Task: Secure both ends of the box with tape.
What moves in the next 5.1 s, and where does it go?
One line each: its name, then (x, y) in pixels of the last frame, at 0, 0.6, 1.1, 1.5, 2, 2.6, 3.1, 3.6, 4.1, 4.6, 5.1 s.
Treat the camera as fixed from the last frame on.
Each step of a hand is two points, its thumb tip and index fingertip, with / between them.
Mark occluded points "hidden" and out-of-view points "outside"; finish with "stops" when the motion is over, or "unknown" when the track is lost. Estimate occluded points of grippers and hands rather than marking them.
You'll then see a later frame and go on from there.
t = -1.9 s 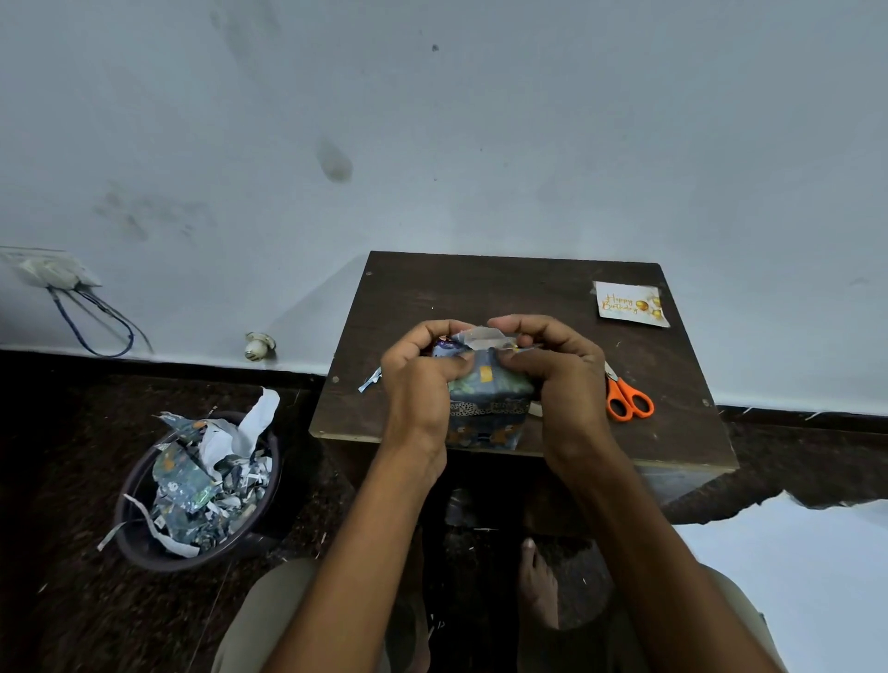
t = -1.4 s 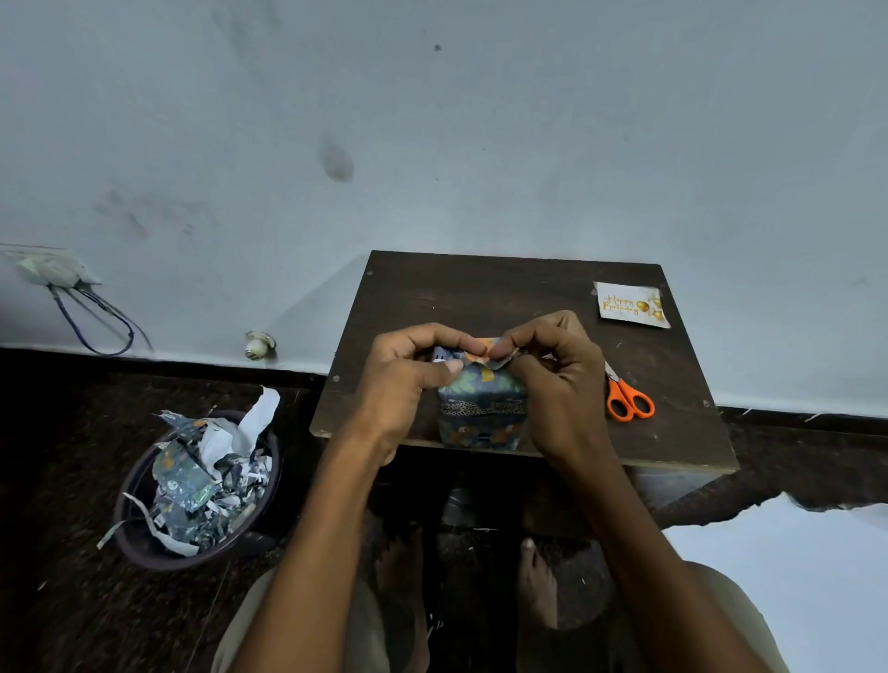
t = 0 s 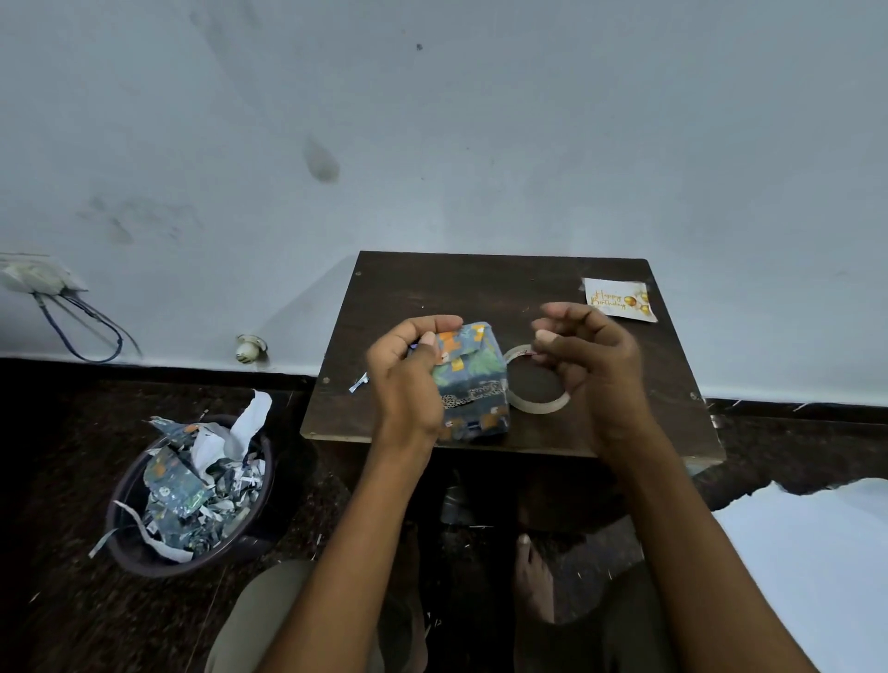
gift box wrapped in blue patterned paper: (469, 382) (461, 382) (476, 382) (485, 383) (475, 385) (477, 384) (476, 383) (475, 386) (479, 386) (488, 388) (458, 396)
roll of clear tape: (536, 379) (529, 373) (543, 308) (515, 314) (508, 321) (509, 322) (511, 322) (494, 330) (513, 331) (522, 278) (499, 305)
left hand: (427, 340)/(459, 329) (416, 342)/(447, 327) (447, 333)/(467, 325) (452, 335)/(461, 327) (428, 291)/(455, 348) (442, 302)/(443, 351) (428, 296)/(450, 349) (483, 339)/(470, 353) (485, 349)/(474, 352) (489, 368)/(483, 359) (460, 344)/(470, 357)
right hand: (535, 344)/(544, 315) (517, 407)/(521, 403) (560, 351)/(546, 332) (547, 368)/(529, 354) (564, 383)/(525, 365) (563, 383)/(526, 366) (569, 381)/(526, 365) (529, 385)/(518, 362) (530, 347)/(528, 332) (536, 311)/(520, 306) (518, 324)/(508, 333)

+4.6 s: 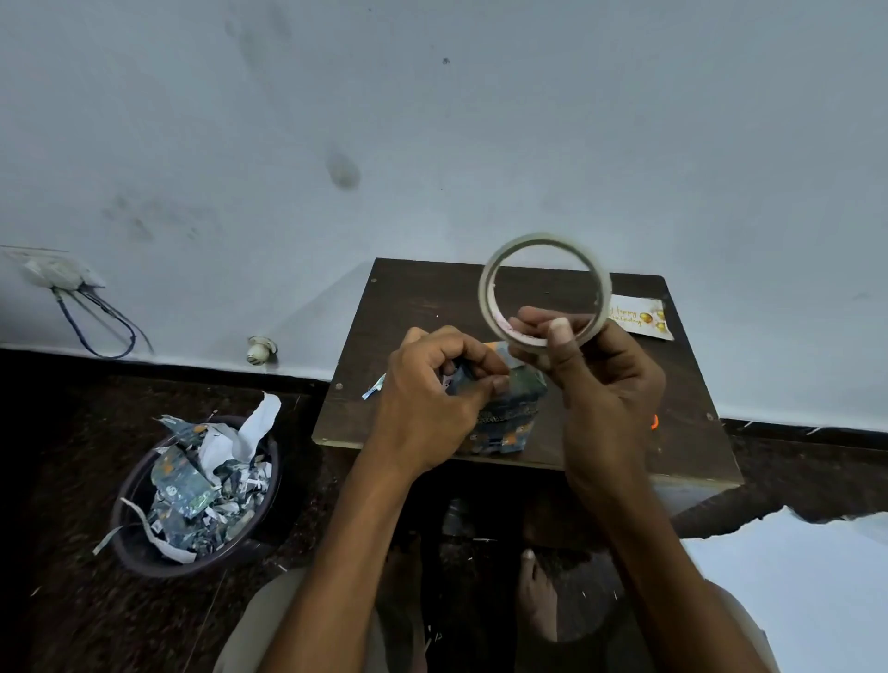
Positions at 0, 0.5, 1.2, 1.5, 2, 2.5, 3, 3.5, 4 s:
roll of clear tape: (544, 293) (519, 318) (507, 331) (502, 332) (498, 339) (491, 344) (490, 345) (484, 347) (468, 354)
left hand: (506, 381)/(502, 372) (479, 356)/(489, 370) (427, 307)/(452, 331) (423, 312)/(434, 326) (428, 316)/(427, 329) (437, 293)/(430, 325) (436, 283)/(428, 318) (429, 288)/(427, 313) (434, 308)/(430, 307)
right hand: (558, 327)/(541, 320) (538, 339)/(528, 347) (528, 339)/(513, 337) (526, 339)/(513, 335) (523, 344)/(514, 342) (523, 357)/(507, 345) (523, 358)/(507, 344) (520, 360)/(505, 346) (506, 380)/(493, 344)

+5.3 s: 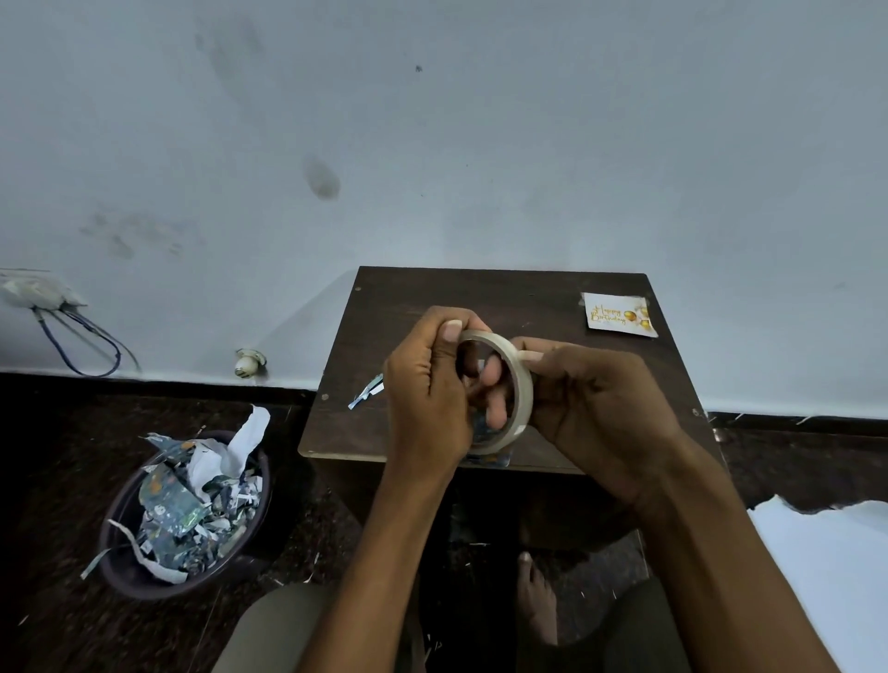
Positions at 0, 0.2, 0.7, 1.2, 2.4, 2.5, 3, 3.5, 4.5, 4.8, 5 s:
roll of clear tape: (490, 393) (499, 398) (506, 407) (508, 407) (478, 420) (477, 420) (478, 418) (474, 421) stops
left hand: (441, 317)/(479, 335) (451, 318)/(490, 342) (462, 329)/(495, 348) (461, 327)/(498, 344) (474, 358)/(458, 372) (465, 358)/(449, 377) (446, 358)/(445, 375) (445, 358)/(440, 387) (445, 370)/(430, 380) (440, 363)/(430, 382) (434, 369)/(430, 385)
right hand: (519, 363)/(479, 381) (532, 366)/(501, 391) (519, 362)/(500, 390) (530, 363)/(515, 394) (474, 400)/(453, 410) (466, 406)/(451, 411) (456, 398)/(442, 407) (449, 398)/(438, 406) (446, 408)/(433, 410) (447, 405)/(437, 413) (441, 400)/(430, 417)

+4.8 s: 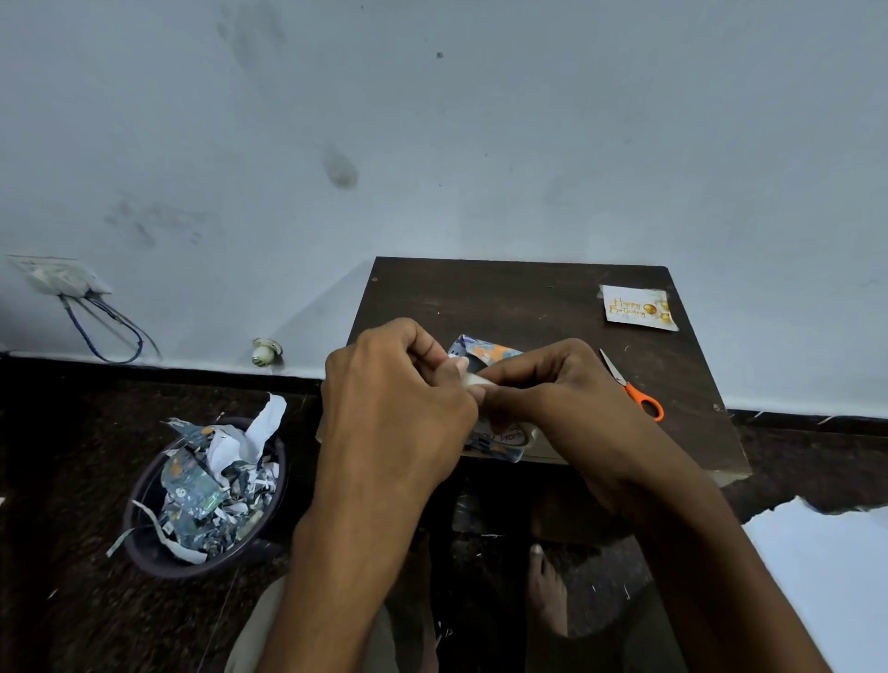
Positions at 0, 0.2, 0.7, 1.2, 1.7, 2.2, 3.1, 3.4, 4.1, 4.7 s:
roll of clear tape: (491, 412) (489, 412) (466, 415) (469, 417) (462, 416) stops
left hand: (460, 352)/(450, 370) (454, 358)/(450, 373) (431, 392)/(432, 385) (437, 390)/(435, 403) (438, 373)/(431, 393) (441, 370)/(430, 394) (436, 356)/(425, 369) (434, 369)/(425, 379) (415, 340)/(419, 396) (439, 365)/(421, 395)
right hand: (467, 394)/(457, 400) (461, 388)/(450, 405) (441, 400)/(439, 430) (452, 400)/(440, 419) (448, 406)/(453, 430) (447, 402)/(441, 421) (451, 389)/(444, 416) (449, 395)/(441, 409) stops

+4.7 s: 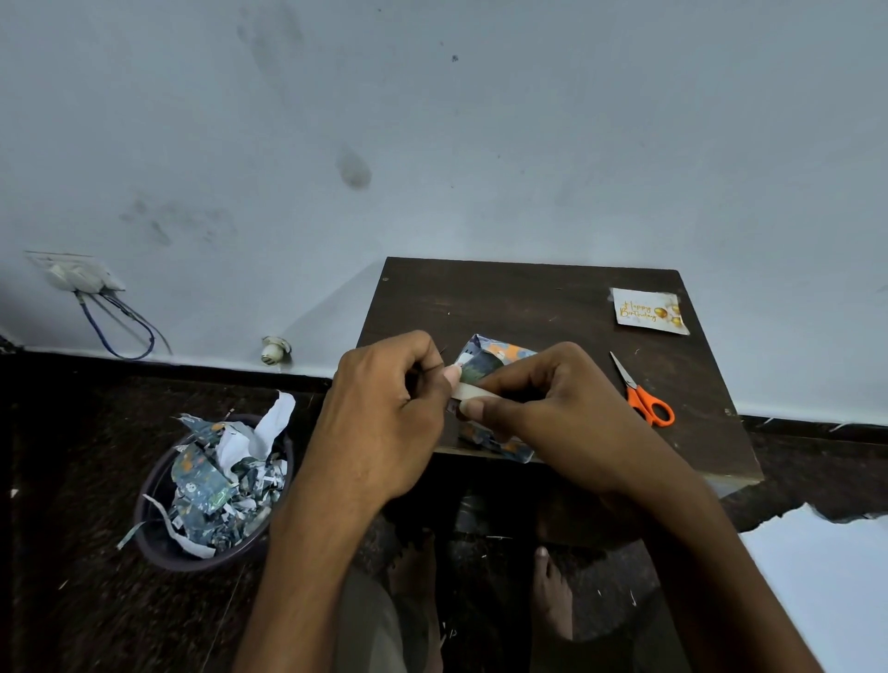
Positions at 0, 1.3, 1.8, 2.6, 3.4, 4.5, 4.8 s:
roll of clear tape: (479, 409) (568, 367) (566, 372) (603, 362) (615, 408) (636, 410) (638, 409)
left hand: (453, 364)/(435, 394) (483, 305)/(480, 335) (490, 307)/(491, 339) (496, 311)/(501, 342) (496, 318)/(505, 348) (532, 353)/(524, 342) (506, 389)/(518, 333)
right hand: (461, 396)/(455, 412) (594, 344)/(550, 336) (541, 458)/(558, 332) (633, 345)/(629, 384) (585, 371)/(560, 367) (604, 354)/(608, 366) (604, 352)/(610, 363)

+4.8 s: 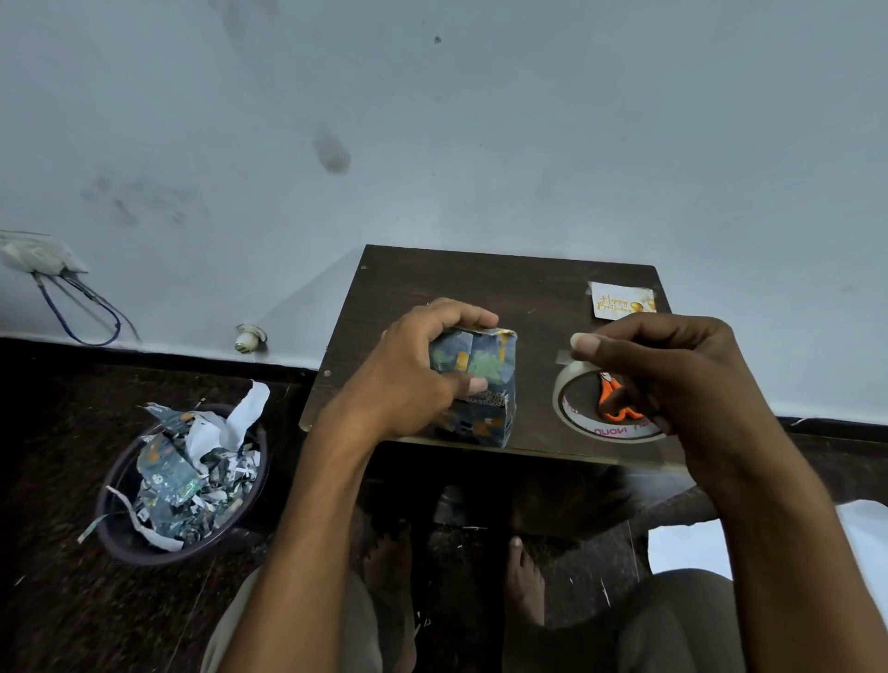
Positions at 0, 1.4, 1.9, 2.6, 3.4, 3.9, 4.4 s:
gift box wrapped in blue patterned paper: (479, 386) (488, 400) stops
roll of clear tape: (610, 401) (568, 337) (545, 399) (514, 384) (514, 385) (512, 383) (507, 387)
left hand: (482, 380)/(495, 323) (486, 348)/(509, 349) (489, 343)/(510, 354) (494, 355)/(511, 321) (468, 299)/(481, 358) (437, 300)/(460, 336) (411, 299)/(431, 325)
right hand: (580, 344)/(585, 355) (536, 264)/(511, 309) (528, 329)/(508, 348) (522, 304)/(499, 324) (515, 312)/(496, 328) (511, 318)/(488, 333) (490, 316)/(469, 347)

